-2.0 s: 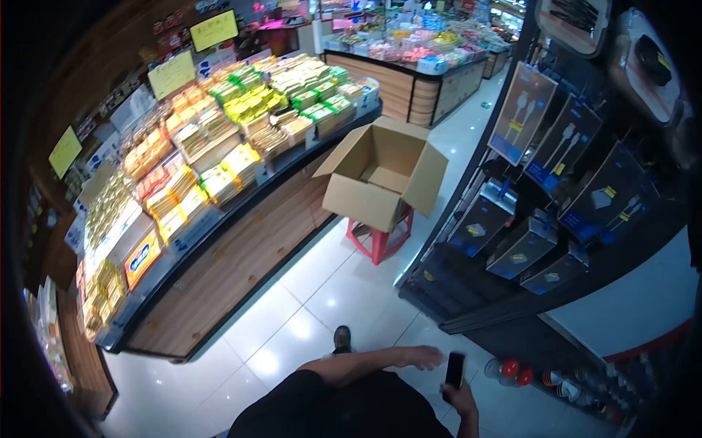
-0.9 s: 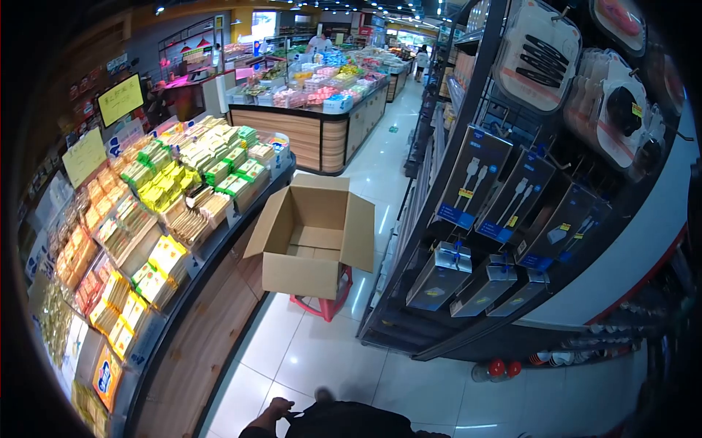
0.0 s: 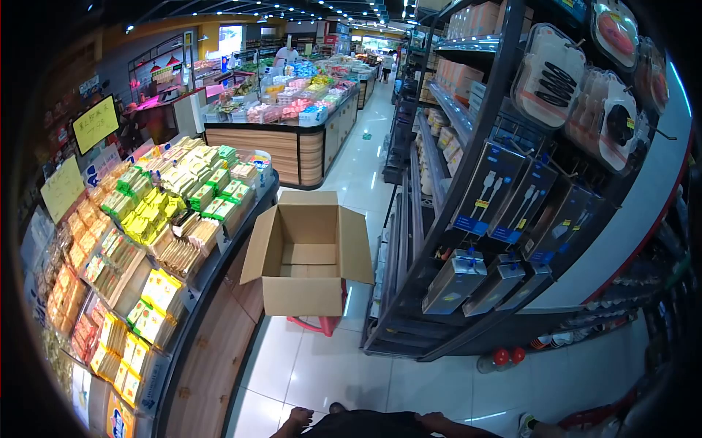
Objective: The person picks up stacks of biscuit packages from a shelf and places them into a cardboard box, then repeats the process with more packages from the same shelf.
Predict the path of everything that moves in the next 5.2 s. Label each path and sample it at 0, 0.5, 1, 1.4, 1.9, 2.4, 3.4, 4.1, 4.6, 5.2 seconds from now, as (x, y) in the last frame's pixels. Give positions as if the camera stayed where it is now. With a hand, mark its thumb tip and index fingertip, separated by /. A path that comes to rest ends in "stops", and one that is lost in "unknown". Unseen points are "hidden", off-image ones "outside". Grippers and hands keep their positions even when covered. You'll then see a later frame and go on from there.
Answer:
open cardboard box: (307, 251) (307, 251) (307, 251) (307, 251) (307, 251) (307, 251) (302, 253) (329, 248) (315, 245) (300, 252)
left hand: (314, 411)/(312, 412) (305, 412)/(303, 413) (292, 414)/(292, 416) (289, 386)/(289, 390) (278, 375)/(277, 378) (234, 370)/(237, 368) (261, 290)/(249, 288) (294, 274)/(283, 265) (279, 268)/(269, 260) (269, 282)/(251, 280)
right hand: (417, 430)/(420, 421) (412, 418)/(400, 407) (385, 385)/(381, 383) (368, 357)/(371, 355) (355, 343)/(354, 342) (304, 345)/(302, 344) (329, 259)/(347, 252) (369, 284)/(372, 280) (351, 275)/(357, 275) (327, 279)/(345, 276)

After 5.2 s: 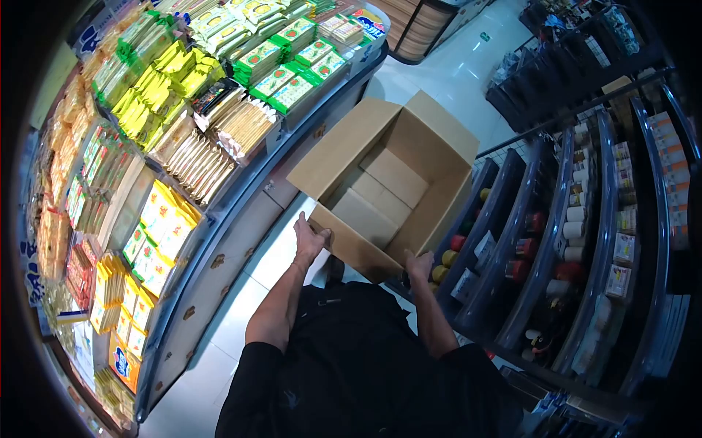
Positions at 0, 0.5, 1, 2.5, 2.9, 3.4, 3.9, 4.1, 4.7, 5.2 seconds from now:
left hand: (331, 231)/(304, 213) (287, 273)/(278, 270) (275, 362)/(276, 364) (203, 413)/(203, 404) (197, 426)/(198, 419) outside/(200, 434) outside/(180, 436) outside unknown
right hand: (406, 252)/(426, 253) (382, 242)/(392, 222) (282, 317)/(276, 308) (191, 395)/(192, 392) (186, 409)/(187, 406) (183, 426)/(183, 422) (162, 422)/(165, 418) (152, 419)/(158, 414) (178, 406)/(181, 408) (204, 427)/(207, 426)

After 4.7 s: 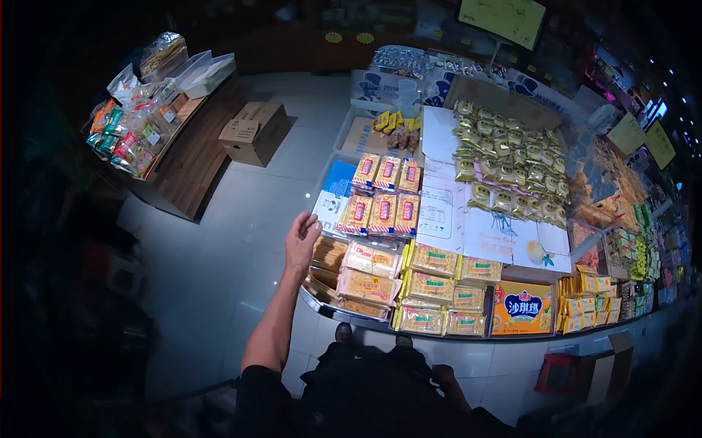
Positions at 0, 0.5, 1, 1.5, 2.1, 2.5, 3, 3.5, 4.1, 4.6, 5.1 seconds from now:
stack of yellow biscuit packages: (366, 171) (366, 170) (368, 170) (370, 170) (364, 171) (341, 163) (314, 155) (367, 252) (431, 307) (443, 317) (450, 327)
left hand: (317, 225)/(306, 213) (360, 164)/(365, 176) (371, 165)/(375, 174) (373, 168)/(376, 174) (367, 167)/(366, 165) (333, 158)/(344, 158) (286, 160)/(313, 143) (346, 260)/(382, 238) (426, 321)/(426, 273) (425, 323)/(429, 282) (394, 285)/(402, 274)
right hand: (431, 371)/(429, 374) (403, 405)/(405, 406) (398, 408)/(401, 409) (396, 403)/(401, 403) (398, 399)/(402, 397) (399, 398)/(403, 396) (472, 356)/(475, 351) (368, 273)/(412, 238) (406, 334)/(447, 300) (458, 342)/(446, 308) (476, 354)/(460, 320)

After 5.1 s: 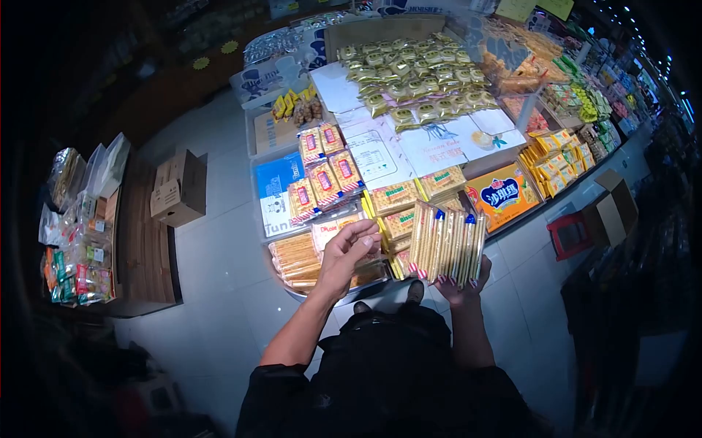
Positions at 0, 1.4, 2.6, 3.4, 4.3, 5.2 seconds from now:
stack of yellow biscuit packages: (446, 245) (444, 242) (502, 255) (586, 268) (620, 234) (638, 205)
yellow biscuit package with striped ends: (302, 199) (293, 197) (475, 222) (588, 243) (616, 218) (632, 195)
left hand: (370, 239)/(371, 224) (287, 198)/(283, 193) (468, 243)/(469, 209) (584, 248)/(582, 245) (619, 221)/(615, 220) (635, 199)/(630, 198)
right hand: (486, 256)/(451, 234) (486, 251)/(452, 231) (524, 279)/(499, 250) (595, 275)/(585, 262) (627, 240)/(619, 234) (646, 206)/(642, 205)

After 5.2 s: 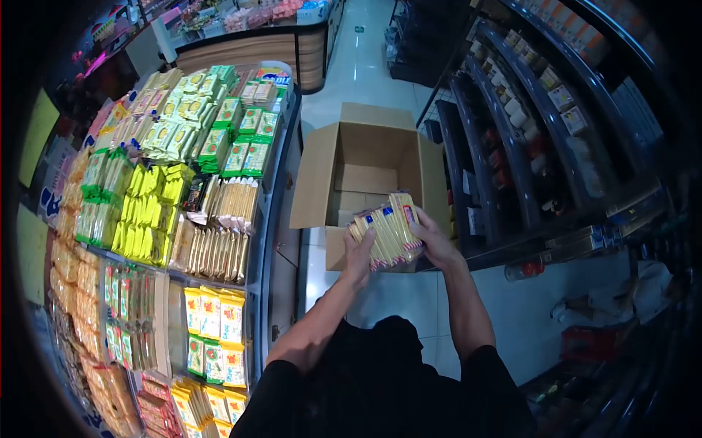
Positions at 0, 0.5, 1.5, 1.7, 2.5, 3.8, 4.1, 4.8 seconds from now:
stack of yellow biscuit packages: (389, 231) (378, 180) (349, 178) (349, 178) (347, 174) stops
yellow biscuit package with striped ends: (358, 231) (359, 186) hidden hidden hidden hidden hidden hidden
left hand: (372, 230)/(362, 223) (368, 182)/(357, 185) (350, 183)/(339, 190) (351, 183)/(341, 190) (349, 183)/(341, 187) (347, 179)/(345, 180) (347, 184)/(345, 182) (344, 182)/(335, 186)
right hand: (412, 223)/(403, 209) (387, 158)/(378, 159) (353, 165)/(353, 168) (361, 163)/(361, 164) (354, 161)/(359, 161) (351, 165)/(357, 159) (353, 163)/(357, 162) (359, 182)/(362, 183)

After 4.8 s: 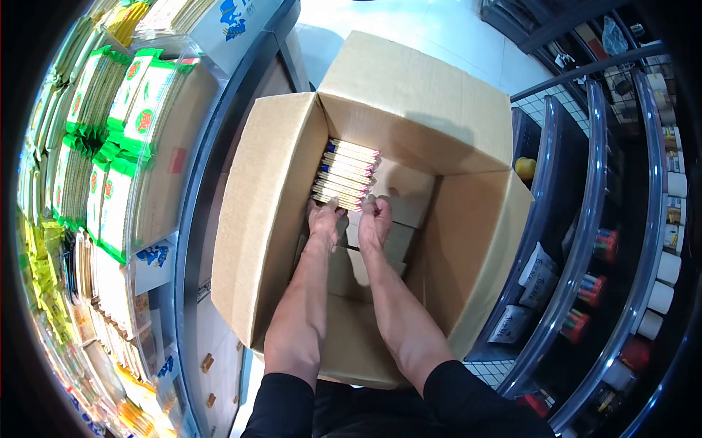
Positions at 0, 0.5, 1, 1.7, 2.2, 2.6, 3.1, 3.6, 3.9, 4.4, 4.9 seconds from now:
left hand: (337, 197)/(322, 191) (334, 196)/(329, 197) (337, 196)/(328, 196) (320, 206)/(319, 216) (324, 382)/(342, 352) (231, 437)/(236, 420) outside outside outside outside outside
right hand: (365, 201)/(372, 201) (353, 201)/(359, 198) (349, 204)/(361, 200) (368, 207)/(372, 213) (401, 243)/(405, 233) (389, 372)/(402, 347) outside outside outside outside outside

